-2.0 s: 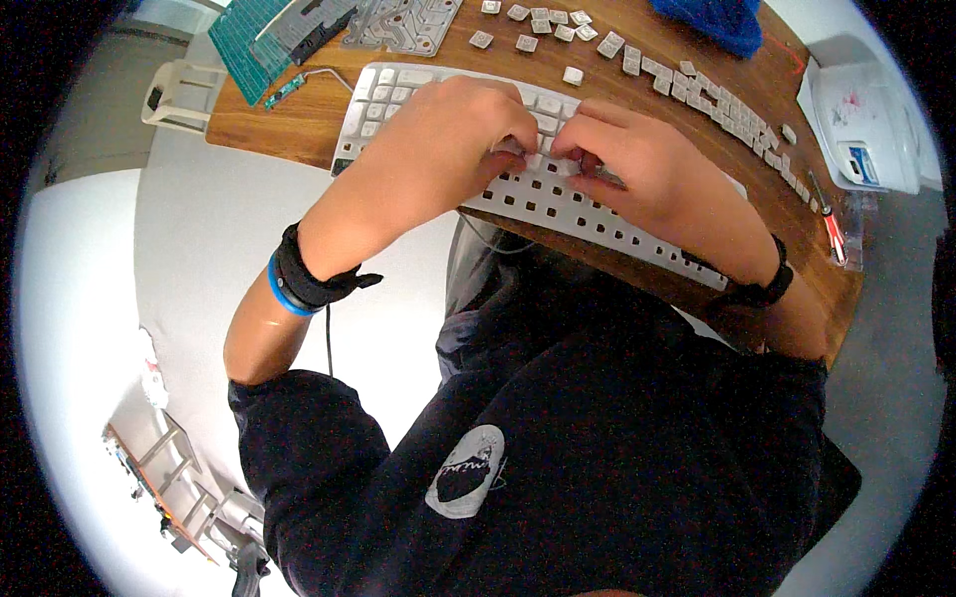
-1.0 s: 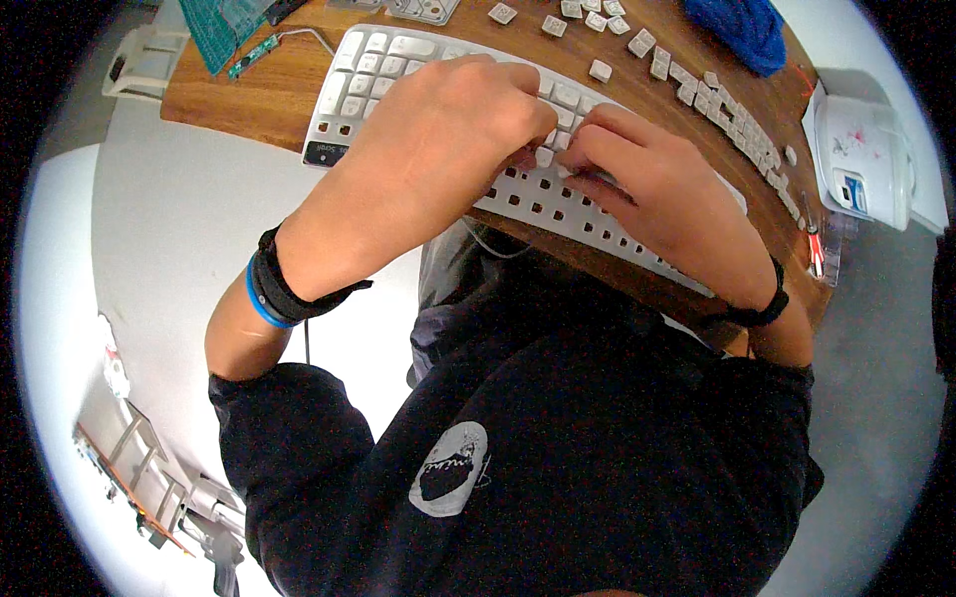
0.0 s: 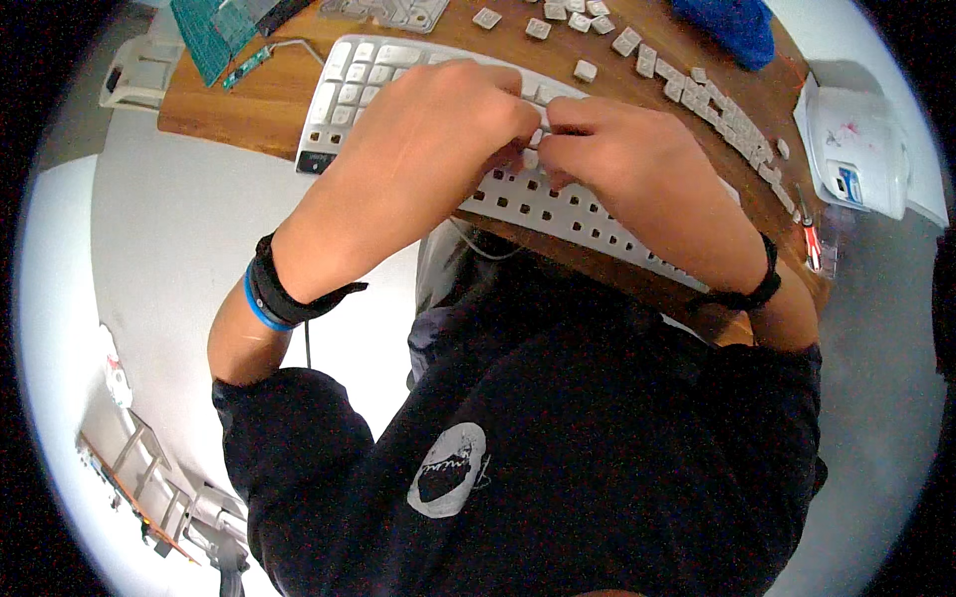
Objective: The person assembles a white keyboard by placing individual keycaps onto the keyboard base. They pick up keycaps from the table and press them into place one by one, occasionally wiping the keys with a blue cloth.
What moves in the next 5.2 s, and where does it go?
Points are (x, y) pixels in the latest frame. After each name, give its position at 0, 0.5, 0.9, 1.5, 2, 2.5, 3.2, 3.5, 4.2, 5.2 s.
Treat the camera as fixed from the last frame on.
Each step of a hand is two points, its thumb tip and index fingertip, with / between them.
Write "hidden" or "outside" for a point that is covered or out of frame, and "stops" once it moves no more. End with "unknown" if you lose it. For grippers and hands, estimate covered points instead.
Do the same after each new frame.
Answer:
right hand: (571, 168)/(562, 162) (560, 175)/(552, 163) (558, 172)/(557, 150) (569, 177)/(561, 147) (567, 176)/(566, 156) (569, 182)/(568, 168) (568, 187)/(558, 168) (564, 192)/(558, 178) (560, 191)/(549, 171) (573, 194)/(556, 174)

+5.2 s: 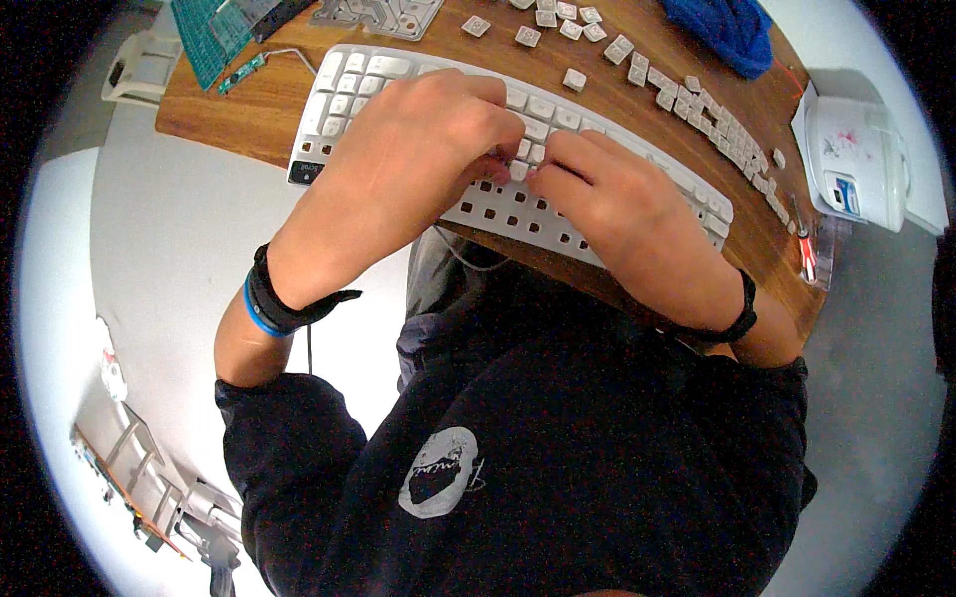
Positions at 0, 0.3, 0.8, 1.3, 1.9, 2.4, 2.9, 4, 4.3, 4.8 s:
white keycap: hidden hidden hidden hidden (757, 72) (769, 85) (755, 82) (732, 37) (719, 39) (737, 43)
white keycap: hidden hidden hidden hidden (699, 97) (687, 85) (697, 82) (679, 17) (674, 16) hidden
blue cloth: (720, 28) (720, 28) (720, 28) (720, 28) (720, 28) (720, 28) (720, 28) outside outside outside
left hand: (495, 161)/(492, 150) (494, 158)/(492, 148) (490, 163)/(484, 154) (473, 166)/(477, 155) (686, 84)/(689, 80) (687, 87)/(683, 69) (696, 83)/(691, 65) (660, 17)/(666, 10) (663, 21)/(673, 13) (668, 21)/(675, 5)
right hand: (561, 205)/(545, 185) (560, 208)/(555, 194) (688, 79)/(683, 61) (678, 68)/(684, 59) (749, 77)/(764, 73) (761, 87)/(776, 84) (747, 86)/(757, 81) (723, 42)/(733, 27) (717, 43)/(721, 32) (728, 41)/(740, 32)

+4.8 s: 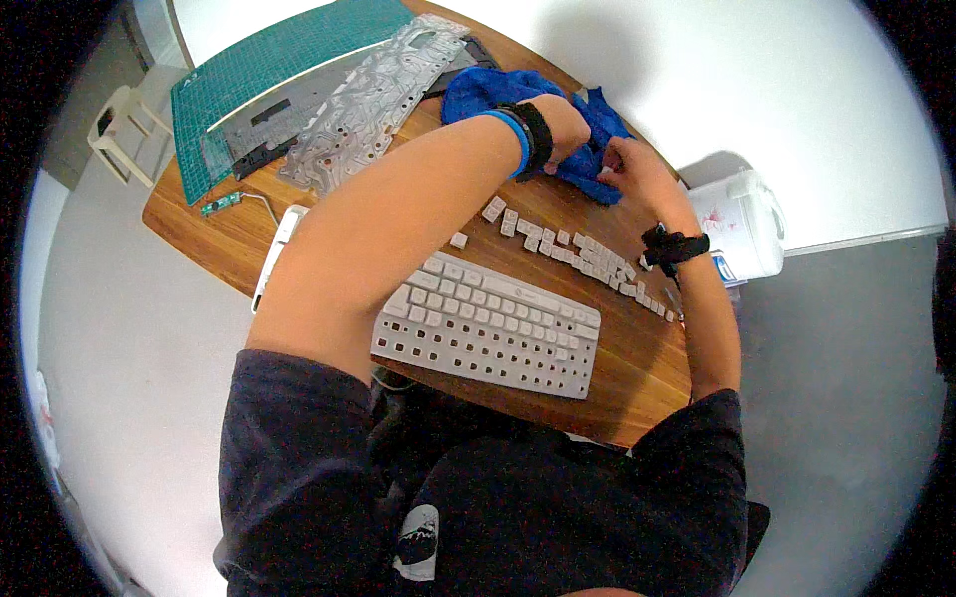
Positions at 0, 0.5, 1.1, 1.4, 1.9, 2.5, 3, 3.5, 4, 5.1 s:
white keycap: (605, 172) (603, 169) (610, 171) (587, 154) (587, 172) hidden hidden hidden hidden hidden
blue cloth: (541, 107) (532, 104) (538, 105) (531, 104) (542, 111) (546, 130) (551, 130) (558, 131) stops
left hand: (544, 168)/(551, 152) (549, 169)/(556, 150) (553, 174)/(560, 149) (548, 174)/(553, 149) (548, 172)/(554, 149) (559, 139)/(560, 132) (546, 147)/(554, 135) (549, 147)/(554, 138) stops
right hand: (597, 172)/(608, 160) (602, 170)/(607, 164) (613, 171)/(614, 160) (590, 163)/(587, 150) (591, 177)/(592, 167) (585, 178)/(587, 168) (577, 185)/(580, 170) (574, 186)/(583, 171) (575, 182)/(575, 166) (578, 172)/(575, 161)

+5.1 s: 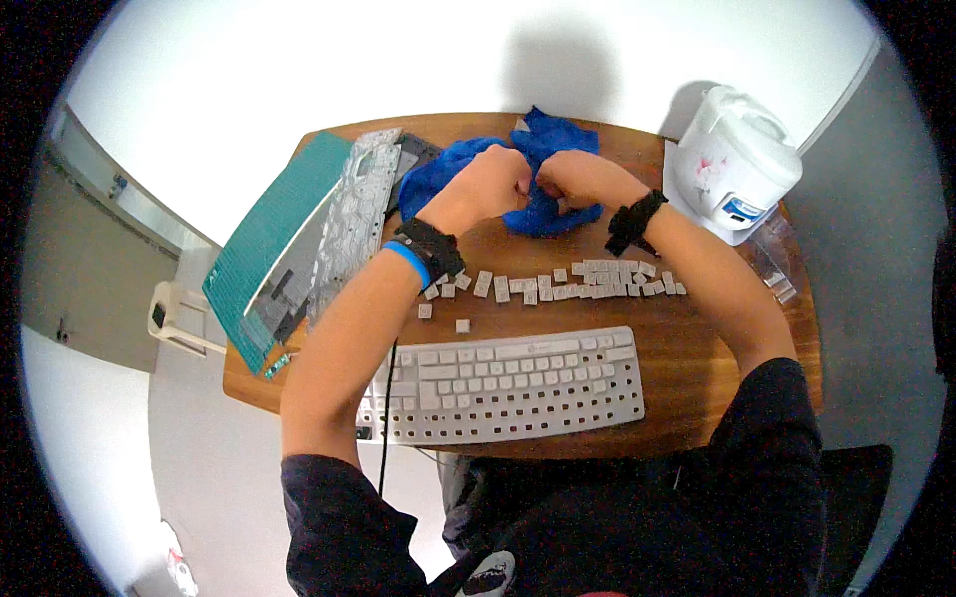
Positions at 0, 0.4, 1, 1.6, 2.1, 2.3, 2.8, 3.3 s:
white keycap: hidden hidden (502, 356) (502, 386) (506, 392) stops
blue cloth: (520, 173) (524, 197) stops
left hand: (523, 193)/(518, 188) (483, 263)/(480, 254) (430, 383)/(434, 368) (438, 404)/(460, 390) (469, 403)/(474, 395) (462, 409)/(469, 397) (461, 414)/(462, 402) (461, 413)/(471, 402)
right hand: (562, 196)/(554, 188) (568, 198)/(571, 187) (510, 369)/(492, 354) (517, 393)/(491, 383) (529, 403)/(510, 392) (525, 400)/(502, 392) (519, 413)/(503, 393) (519, 408)/(504, 390)

